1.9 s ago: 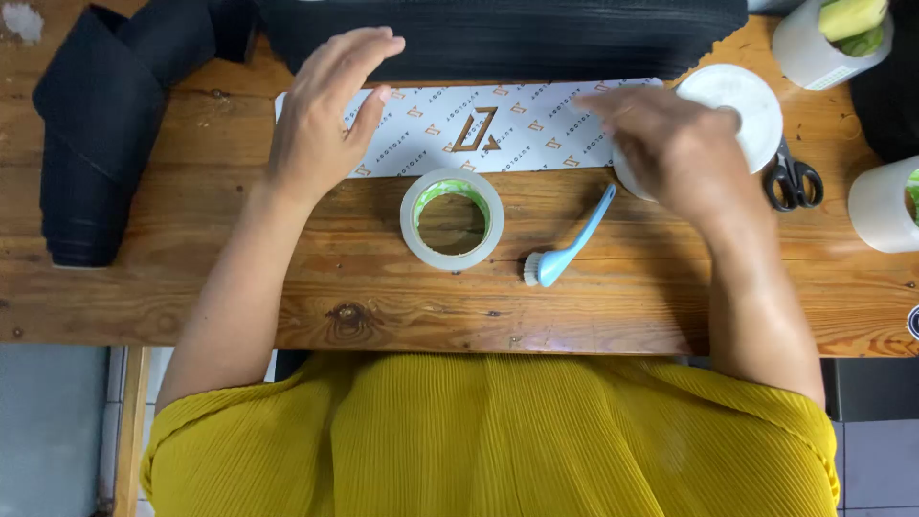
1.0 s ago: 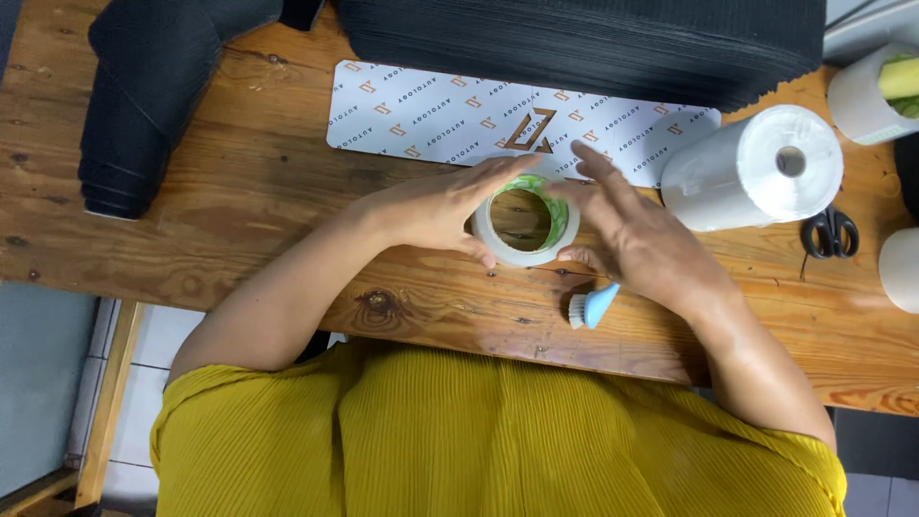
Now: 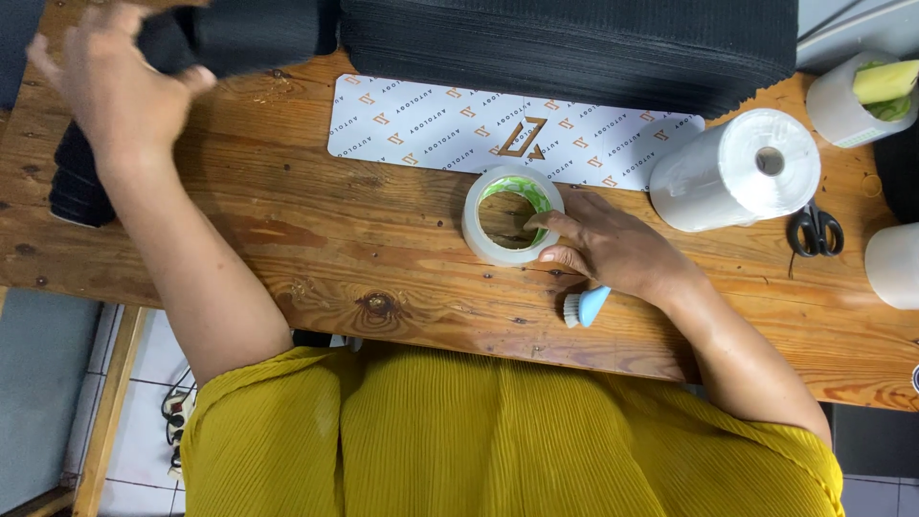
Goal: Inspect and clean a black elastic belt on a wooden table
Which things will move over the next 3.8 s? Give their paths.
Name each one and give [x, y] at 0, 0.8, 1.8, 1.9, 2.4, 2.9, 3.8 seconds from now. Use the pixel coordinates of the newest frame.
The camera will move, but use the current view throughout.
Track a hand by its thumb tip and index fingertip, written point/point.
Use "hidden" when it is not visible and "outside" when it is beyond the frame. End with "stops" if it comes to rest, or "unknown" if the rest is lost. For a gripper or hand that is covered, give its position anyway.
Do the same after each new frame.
black elastic belt, coiled: [179, 40] [125, 138] [341, 136] [346, 133] [319, 90] [283, 98] [352, 119]
clear tape roll with green core: [513, 215] [512, 210] [534, 212] stops
left hand: [214, 80]/[166, 21] [236, 6]/outside [485, 141]/[466, 143] [499, 155]/[482, 128] [451, 161]/[445, 111] [422, 119]/[419, 99] [488, 174]/[500, 98]
right hand: [546, 259]/[529, 225] [539, 253]/[537, 221] [549, 208]/[563, 152] [598, 173]/[589, 141] [635, 186]/[596, 167] [611, 186]/[653, 84] [605, 240]/[577, 200]

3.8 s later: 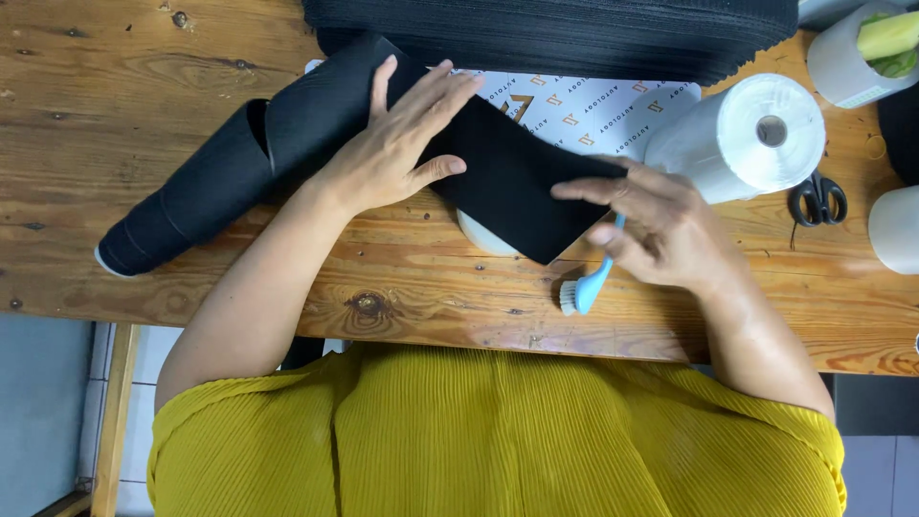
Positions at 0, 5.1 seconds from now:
black elastic belt, coiled: [302, 126] [218, 153]
left hand: [467, 166]/[475, 82] [438, 143]/[407, 114]

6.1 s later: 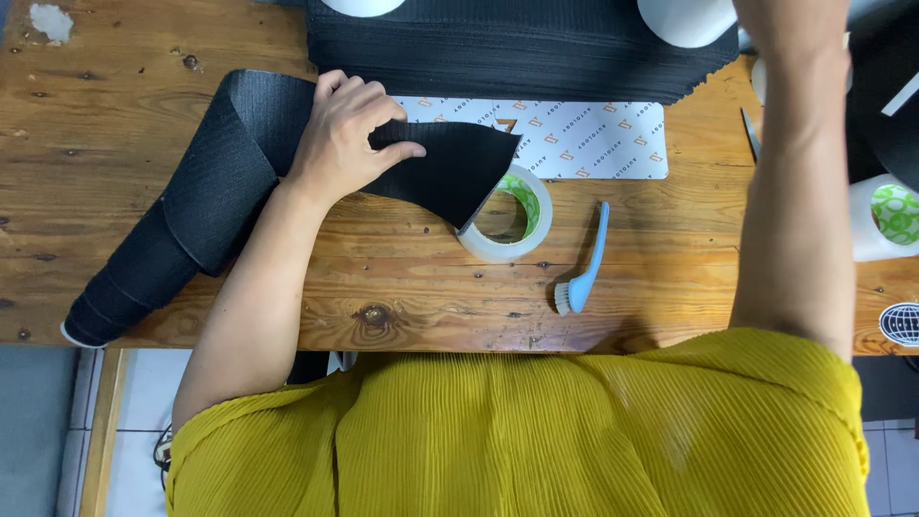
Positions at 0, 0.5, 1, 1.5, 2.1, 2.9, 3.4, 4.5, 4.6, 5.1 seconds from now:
black elastic belt, coiled: [224, 172] [227, 170] [235, 173] [247, 184] [250, 191] [258, 191] [255, 198] [242, 191] [238, 191] [236, 195]
black and white panel with logo cutout: [510, 121] [510, 121] [510, 121] [510, 121] [510, 121] [496, 109] [588, 58] [660, 199] [698, 192] [675, 131]
clear tape roll with green core: [505, 214] [506, 212] [559, 9] [539, 7] stops
left hand: [429, 153]/[396, 128] [428, 150]/[396, 124] [435, 157]/[403, 128] [444, 163]/[419, 136] [450, 185]/[427, 158] [454, 177]/[441, 150] [444, 138]/[423, 125] [404, 95]/[394, 94] [383, 103]/[375, 105] [391, 95]/[410, 98]
right hand: [699, 75]/[679, 11] [571, 216]/[531, 222] [573, 39]/outside [527, 68]/[551, 16] [534, 136]/[522, 114] [517, 148]/[523, 143] [600, 50]/[618, 53] [751, 169]/[732, 168] [844, 131]/[804, 136] [732, 74]/[737, 81]

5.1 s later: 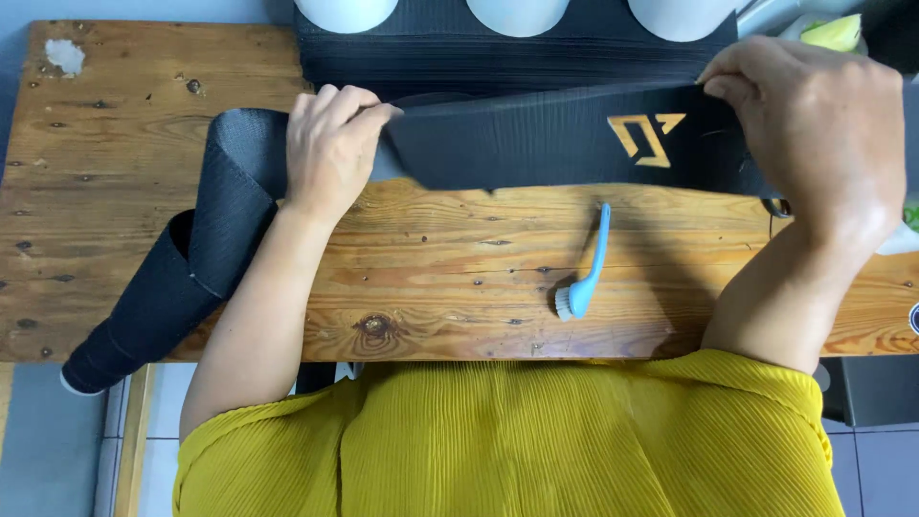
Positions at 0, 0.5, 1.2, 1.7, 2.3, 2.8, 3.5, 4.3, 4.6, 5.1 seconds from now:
black elastic belt, coiled: [230, 215] [244, 226] [254, 234] [264, 225] [227, 250] [200, 237] [253, 198] [353, 141] [359, 143] [356, 177]
black and white panel with logo cutout: [639, 139] [599, 185] [527, 182] [547, 124] [571, 112] [546, 122] [583, 134] [609, 104] stops
left hand: [377, 110]/[395, 112] [421, 146]/[430, 125] [448, 159]/[458, 142] [434, 157]/[411, 122] [382, 167]/[354, 150] [343, 145]/[312, 130] [393, 129]/[373, 120] [348, 159]/[335, 124] [342, 207]/[332, 114] [316, 193]/[338, 117]
right hand: [717, 71]/[723, 78] [660, 131]/[643, 130] [563, 141]/[542, 124] [573, 71]/[557, 60] [620, 57]/[609, 61] [650, 83]/[641, 74] [615, 123]/[623, 93] [622, 77]/[623, 65] stops

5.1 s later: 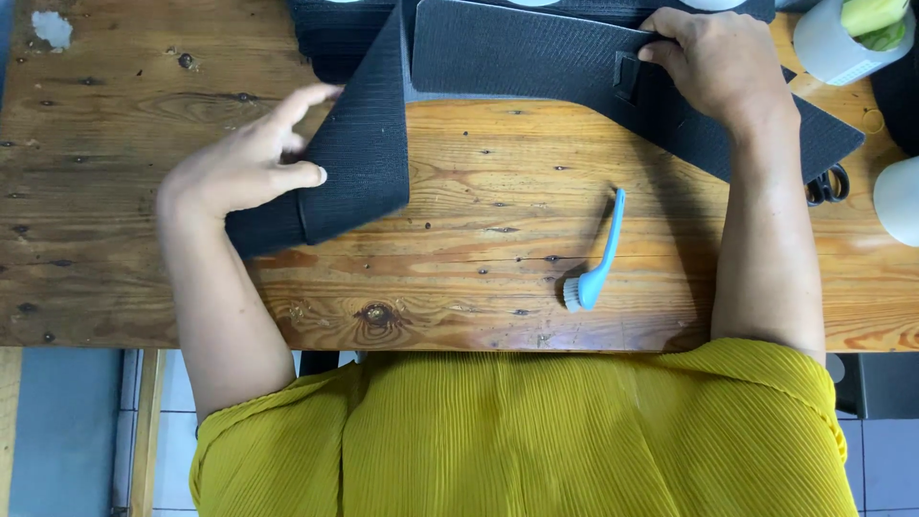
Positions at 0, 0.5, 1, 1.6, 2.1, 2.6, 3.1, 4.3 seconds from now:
black elastic belt, coiled: [359, 158] [353, 121] [300, 105] [283, 99] [272, 96] [258, 88] [254, 81] [244, 92]
black and white panel with logo cutout: [629, 76] [631, 75] [637, 78] [646, 76] [648, 74] [624, 87] [596, 99] [566, 108]
left hand: [317, 176]/[339, 94] [367, 179]/[328, 119] [247, 137]/[240, 54] [211, 118]/[199, 71] [195, 100]/[204, 77] [141, 94]/[167, 59] [162, 84]/[172, 39] [151, 94]/[173, 53]
right hand: [650, 48]/[650, 32] [652, 47]/[655, 35] [657, 49]/[660, 35] [668, 49]/[669, 34] [673, 43]/[672, 29] [637, 77]/[676, 47] [605, 82]/[625, 43] [567, 96]/[596, 85]

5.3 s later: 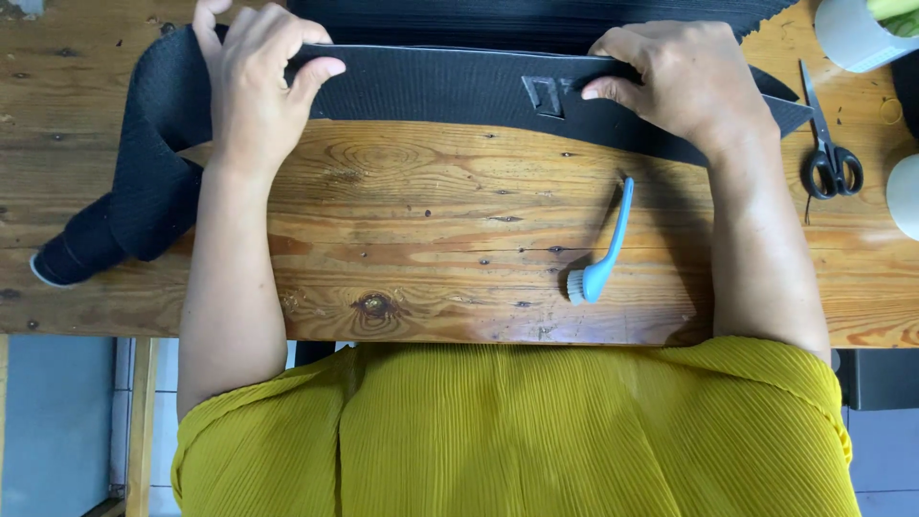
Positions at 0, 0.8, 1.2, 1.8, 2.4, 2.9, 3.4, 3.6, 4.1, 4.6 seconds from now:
black elastic belt, coiled: [155, 151] [152, 144] [144, 135] [139, 117] [137, 124] [134, 125] [132, 125] [130, 128] [131, 141] [129, 145]
black and white panel with logo cutout: [543, 95] [525, 93] [501, 88] [497, 83] [495, 76] [493, 75] [493, 75] [491, 78] stops
left hand: [351, 54]/[325, 54] [326, 49]/[306, 53] [300, 39]/[297, 50] [282, 29]/[285, 29] [278, 37]/[272, 28] [277, 38]/[268, 28] [277, 39]/[265, 29] [274, 40]/[264, 32] [267, 51]/[254, 35] [269, 50]/[250, 41]
right hand: [585, 87]/[602, 59] [687, 115]/[697, 94] [691, 112]/[713, 95] [707, 118]/[699, 90] [695, 88]/[703, 79] [698, 83]/[716, 85] [702, 82]/[720, 89] [700, 86]/[716, 83] [708, 86]/[730, 86] [709, 85]/[726, 84]

